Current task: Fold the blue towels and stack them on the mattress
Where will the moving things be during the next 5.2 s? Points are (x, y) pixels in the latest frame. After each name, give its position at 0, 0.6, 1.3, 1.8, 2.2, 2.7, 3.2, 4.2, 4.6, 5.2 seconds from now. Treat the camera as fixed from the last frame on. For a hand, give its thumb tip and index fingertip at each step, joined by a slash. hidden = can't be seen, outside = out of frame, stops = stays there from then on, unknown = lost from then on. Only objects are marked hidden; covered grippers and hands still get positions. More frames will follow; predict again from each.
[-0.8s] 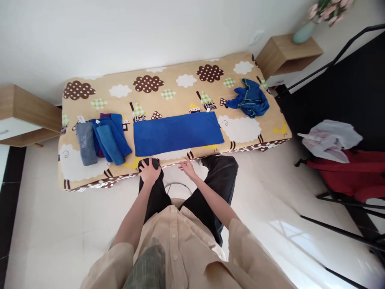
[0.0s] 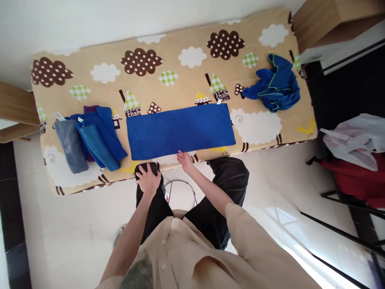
blue towel with white tag: (180, 131) (180, 131) (180, 131) (182, 130) (182, 131) (179, 136) (184, 141) (177, 169) (170, 109) (174, 131)
left hand: (157, 171)/(148, 164) (155, 171)/(146, 164) (177, 114)/(176, 112) (181, 111)/(180, 113) (178, 106)/(179, 110) (160, 82)/(162, 90) (81, 104)/(77, 103) (131, 167)/(129, 165) (110, 115)/(110, 118) (155, 156)/(152, 157)
right hand: (185, 153)/(184, 152) (183, 149)/(183, 152) (184, 148)/(183, 155) (186, 149)/(184, 152) (186, 158)/(185, 159) (214, 158)/(210, 163) (332, 158)/(323, 137) (219, 149)/(229, 147) (226, 104)/(228, 100) (195, 156)/(198, 154)

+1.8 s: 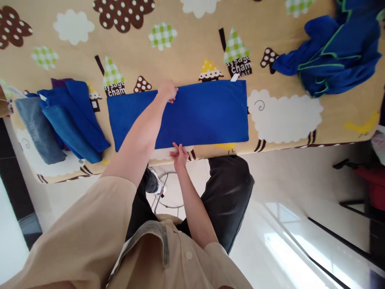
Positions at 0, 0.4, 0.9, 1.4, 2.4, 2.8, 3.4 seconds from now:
blue towel with white tag: (179, 116) (177, 119) (157, 142) (77, 268) (146, 202) (111, 105) (164, 122)
left hand: (178, 89)/(176, 93) (172, 82)/(173, 88) (98, 19)/(111, 41) unknown
right hand: (180, 142)/(177, 146) (180, 154)/(178, 154) (209, 173)/(204, 175) unknown

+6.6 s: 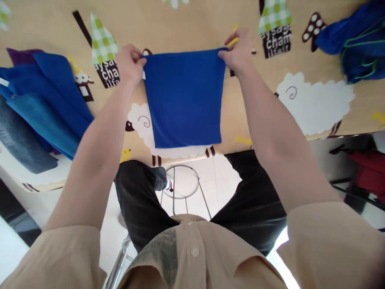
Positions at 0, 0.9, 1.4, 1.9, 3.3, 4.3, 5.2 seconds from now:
blue towel with white tag: (186, 100) (183, 100) (183, 100) (183, 100) (183, 115) (182, 109) (182, 114)
left hand: (149, 59)/(142, 58) (179, 126)/(177, 111) (177, 160)/(175, 145) unknown
right hand: (213, 51)/(216, 41) (198, 117)/(199, 103) (192, 157)/(189, 144) (227, 150)/(225, 145) (214, 160)/(213, 148) (212, 144)/(211, 140) (213, 140)/(214, 139)

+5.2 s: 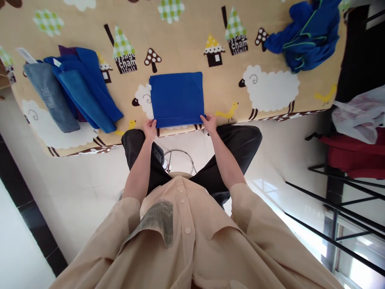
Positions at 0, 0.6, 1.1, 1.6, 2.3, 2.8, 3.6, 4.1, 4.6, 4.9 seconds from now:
blue towel with white tag: (177, 100) (177, 100) (177, 99) (178, 99) (176, 112) (177, 109) stops
left hand: (155, 118)/(154, 121) (155, 117)/(154, 119) (168, 131)/(171, 123) (159, 128)/(164, 118) (158, 136)/(162, 133) (157, 127)/(158, 124) (156, 119)/(154, 121) (155, 121)/(153, 122) (155, 126)/(155, 123) (162, 132)/(165, 123)
right hand: (199, 114)/(201, 116) (204, 112)/(205, 115) (188, 125)/(184, 119) (196, 124)/(191, 116) (202, 132)/(195, 128) (198, 123)/(199, 120) (199, 115)/(201, 117) (200, 114)/(201, 116) (211, 113)/(210, 114) (201, 121)/(197, 116)

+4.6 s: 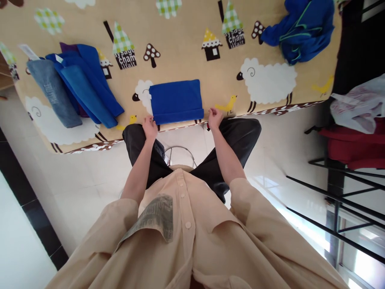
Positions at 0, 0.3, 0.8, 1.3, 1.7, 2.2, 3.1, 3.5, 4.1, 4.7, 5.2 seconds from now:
left hand: (155, 120)/(155, 117) (162, 125)/(165, 117) (159, 124)/(161, 113) (156, 125)/(161, 116) (157, 131)/(162, 123) (158, 121)/(156, 115) (155, 115)/(152, 117) (154, 115)/(152, 117) (165, 122)/(164, 112) (161, 120)/(164, 110) (156, 122)/(161, 116)
right hand: (210, 106)/(209, 107) (200, 114)/(197, 109) (199, 119)/(194, 110) (199, 117)/(193, 116) (201, 123)/(194, 121) (196, 113)/(198, 110) (198, 108)/(199, 109) (198, 107)/(199, 109) (191, 117)/(185, 109) (195, 114)/(187, 106) (196, 114)/(192, 110)

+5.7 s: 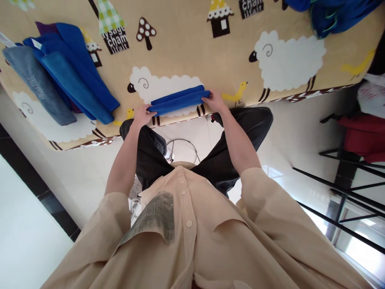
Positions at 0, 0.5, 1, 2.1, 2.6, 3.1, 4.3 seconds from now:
blue towel with white tag: (178, 100) (178, 101) (174, 101) (178, 103) (152, 93) (54, 102) (46, 109)
left hand: (155, 112)/(153, 109) (152, 108)/(150, 110) (157, 113)/(160, 105) (160, 101)/(161, 102) (138, 85)/(138, 77) (49, 107)/(45, 96) (37, 117)/(14, 94)
right hand: (198, 95)/(200, 92) (198, 92)/(201, 90) (191, 99)/(187, 89) (200, 101)/(193, 91) (178, 108)/(177, 103) (84, 129)/(89, 119) (77, 132)/(74, 109)

